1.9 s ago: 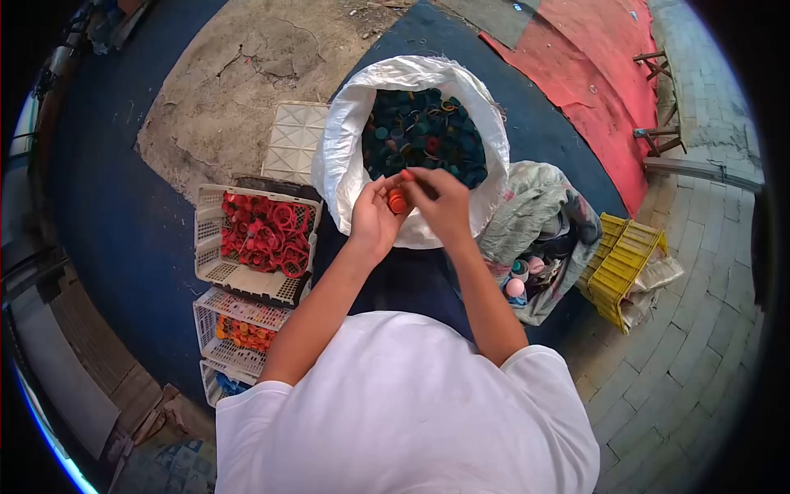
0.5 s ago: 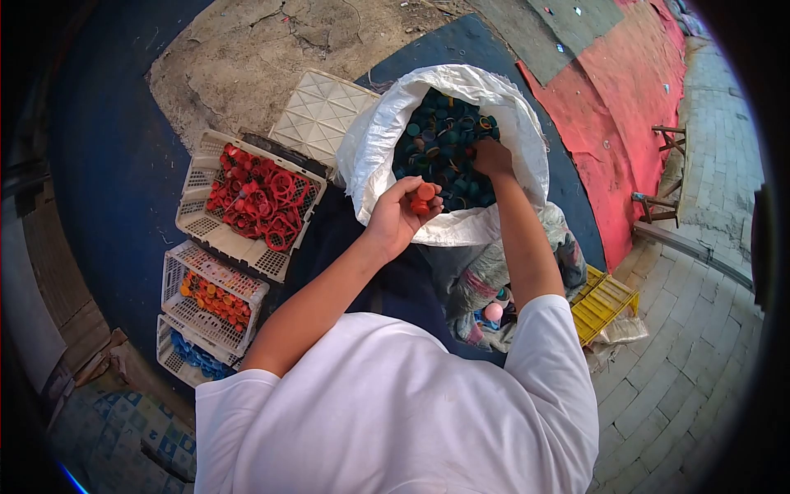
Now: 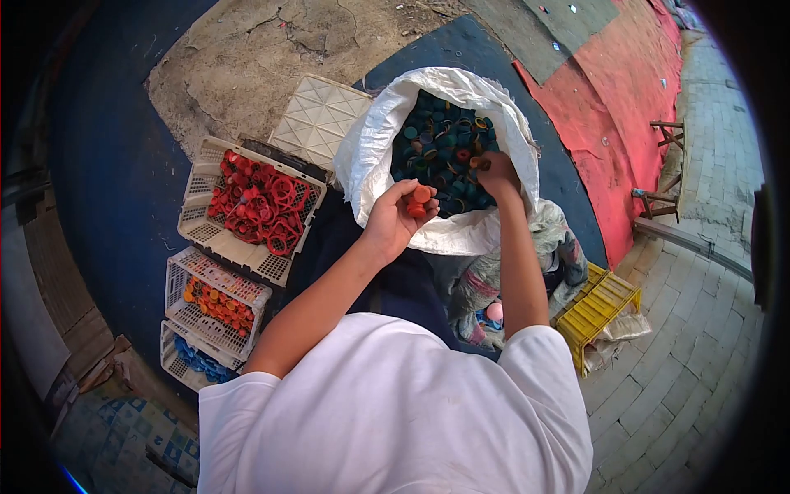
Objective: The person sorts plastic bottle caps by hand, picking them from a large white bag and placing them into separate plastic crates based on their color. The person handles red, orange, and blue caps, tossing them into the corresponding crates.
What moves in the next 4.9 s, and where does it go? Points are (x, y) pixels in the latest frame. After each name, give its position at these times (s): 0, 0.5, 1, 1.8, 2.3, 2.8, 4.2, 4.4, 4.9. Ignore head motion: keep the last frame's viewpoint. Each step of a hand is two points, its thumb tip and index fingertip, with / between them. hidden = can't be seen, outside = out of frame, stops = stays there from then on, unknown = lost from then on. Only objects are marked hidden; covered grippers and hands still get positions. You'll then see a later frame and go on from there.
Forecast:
handful of orange bottle caps: (418, 203) (420, 183) (423, 181) (405, 188) (408, 196) (411, 192) stops
blue bottle cap: hidden (480, 202) (443, 205) hidden hidden (474, 160) hidden hidden hidden
left hand: (409, 180)/(421, 186) (412, 163)/(425, 164) (417, 163)/(435, 163) (396, 164)/(406, 167) (403, 166)/(415, 170) (409, 162)/(420, 165) (406, 161)/(436, 150) stops
right hand: (477, 173)/(479, 162) (473, 185)/(464, 179) (434, 202)/(431, 184) (484, 176)/(478, 161) (496, 164)/(497, 162) (474, 166)/(475, 161) (488, 148)/(494, 144) (493, 138)/(497, 136) (488, 137)/(494, 133)

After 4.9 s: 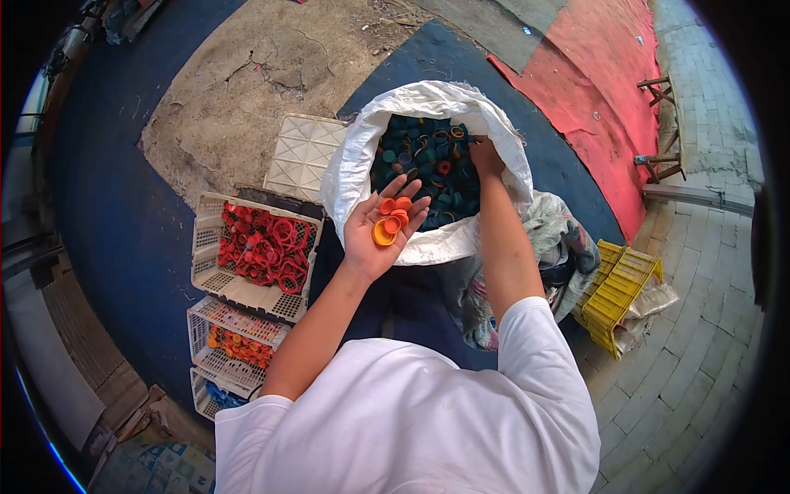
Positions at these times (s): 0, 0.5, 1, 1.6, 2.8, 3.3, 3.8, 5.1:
handful of orange bottle caps: (391, 219) (393, 215) (388, 202) (408, 207) (417, 224) (422, 224) (427, 225) (353, 247)
blue bottle cap: hidden hidden (448, 189) (435, 208) (439, 195) (440, 196) (452, 192) hidden
left hand: (373, 194)/(403, 177) (378, 190)/(405, 175) (374, 178)/(397, 163) (397, 182)/(417, 172) (423, 193)/(429, 184) (426, 192)/(435, 188) (434, 196)/(440, 186) (304, 233)/(332, 204)
right hand: (467, 142)/(473, 137) (464, 138)/(475, 133) (460, 186)/(446, 182) (447, 202)/(433, 195) (455, 190)/(440, 190) (450, 192)/(441, 197) (446, 194)/(443, 189) (399, 212)/(371, 187)

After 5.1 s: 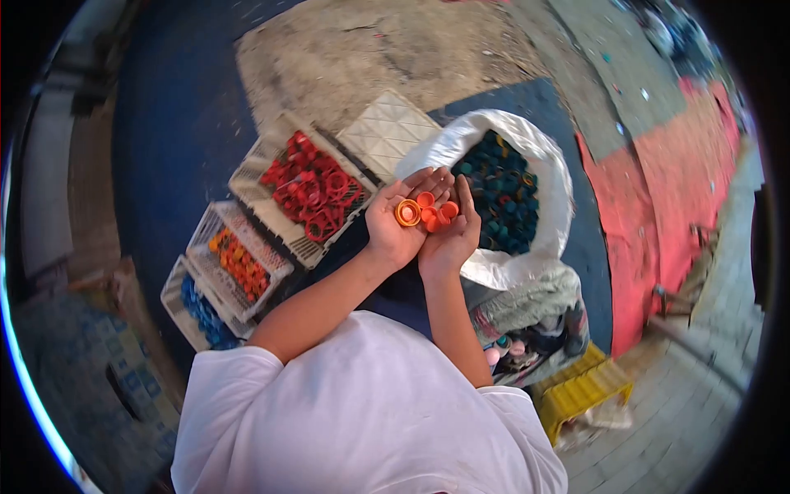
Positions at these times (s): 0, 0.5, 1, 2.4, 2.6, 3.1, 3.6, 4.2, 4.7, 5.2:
handful of orange bottle caps: (426, 212) (308, 244) (213, 292) hidden hidden hidden hidden hidden hidden hidden
right hand: (476, 205)/(459, 177) (324, 219)/(317, 205) (208, 267)/(209, 259) (185, 265)/(200, 258) (185, 280)/(196, 272) (252, 278)/(250, 270) (405, 292)/(405, 285) (482, 232)/(492, 224) (452, 223)/(455, 195) (447, 221)/(456, 202)

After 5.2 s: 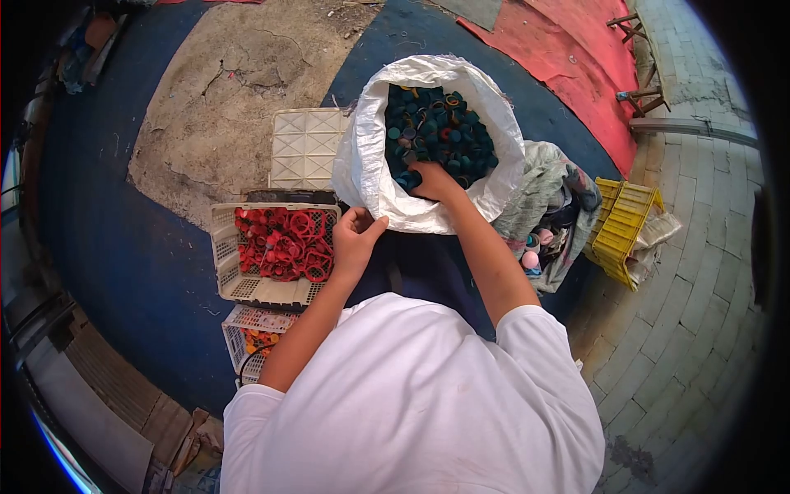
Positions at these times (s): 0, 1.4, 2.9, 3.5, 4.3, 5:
handful of blue bottle caps: hidden (454, 153) (407, 183) (408, 182) (414, 173) (436, 161)
small bunch of blue bottle caps: hidden hidden hidden hidden (478, 163) (459, 159)
left hand: (384, 220)/(376, 218) (433, 130)/(446, 135) (393, 160)/(409, 145) (396, 159)/(412, 146) (402, 151)/(419, 139) (420, 136)/(443, 133)
right hand: (413, 191)/(407, 169) (467, 159)/(468, 136) (455, 169)/(456, 148) (453, 168)/(459, 155) (495, 159)/(482, 145) (471, 160)/(464, 140)

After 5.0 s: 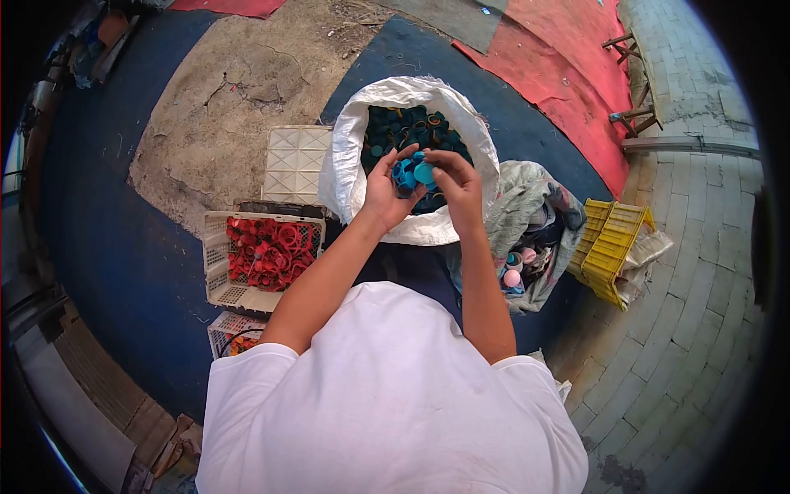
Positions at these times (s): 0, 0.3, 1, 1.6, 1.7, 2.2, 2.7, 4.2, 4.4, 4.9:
handful of blue bottle caps: (406, 174) (406, 170) (395, 185) (303, 358) (306, 378) (306, 453) (289, 465) hidden hidden hidden
left hand: (392, 151)/(414, 148) (387, 150)/(404, 142) (357, 168)/(379, 142) (281, 375)/(271, 358) (291, 394)/(281, 383) (302, 463)/(292, 459) (289, 474)/(280, 470) (270, 460)/(265, 451) (282, 462)/(278, 454) (289, 446)/(276, 439)
right hand: (436, 172)/(429, 154) (435, 171)/(428, 154) (435, 162)/(415, 135) (291, 342)/(273, 334) (292, 366)/(277, 361) (291, 447)/(285, 442) (276, 464)/(271, 457) (253, 445)/(256, 436) (264, 441)/(267, 436) (287, 438)/(285, 432)

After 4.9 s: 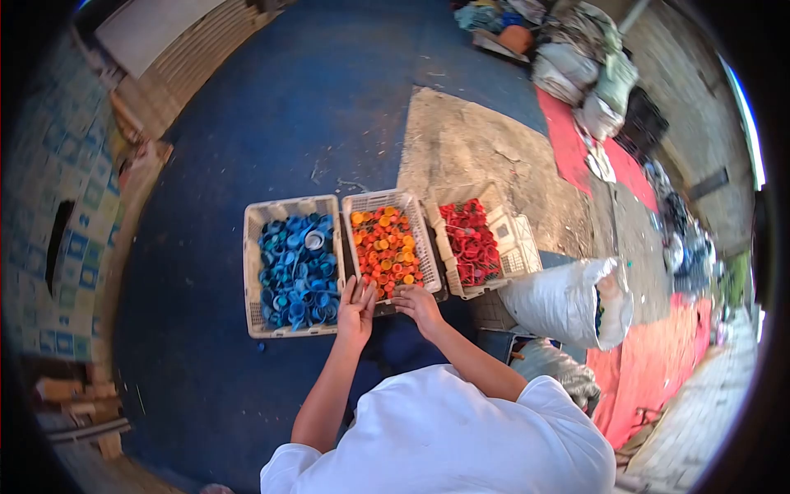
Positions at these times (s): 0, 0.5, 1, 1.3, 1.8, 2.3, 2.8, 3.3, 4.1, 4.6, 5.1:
left hand: (364, 298)/(355, 278) (481, 297)/(486, 294) (569, 323)/(573, 325) (580, 315)/(580, 318) (602, 297)/(595, 297) (605, 297)/(599, 297) (606, 300)/(600, 300) (605, 301)/(599, 301) (604, 301)/(599, 300) (604, 298)/(598, 296) (622, 292)/(618, 291)
right hand: (404, 292)/(398, 289) (493, 303)/(491, 289) (579, 342)/(573, 338) (591, 345)/(588, 342) (614, 332)/(614, 330) (614, 318)/(613, 318) (597, 339)/(595, 335) (589, 341)/(590, 333) (590, 336)/(592, 333) (594, 332)/(595, 331) (617, 312)/(616, 310)

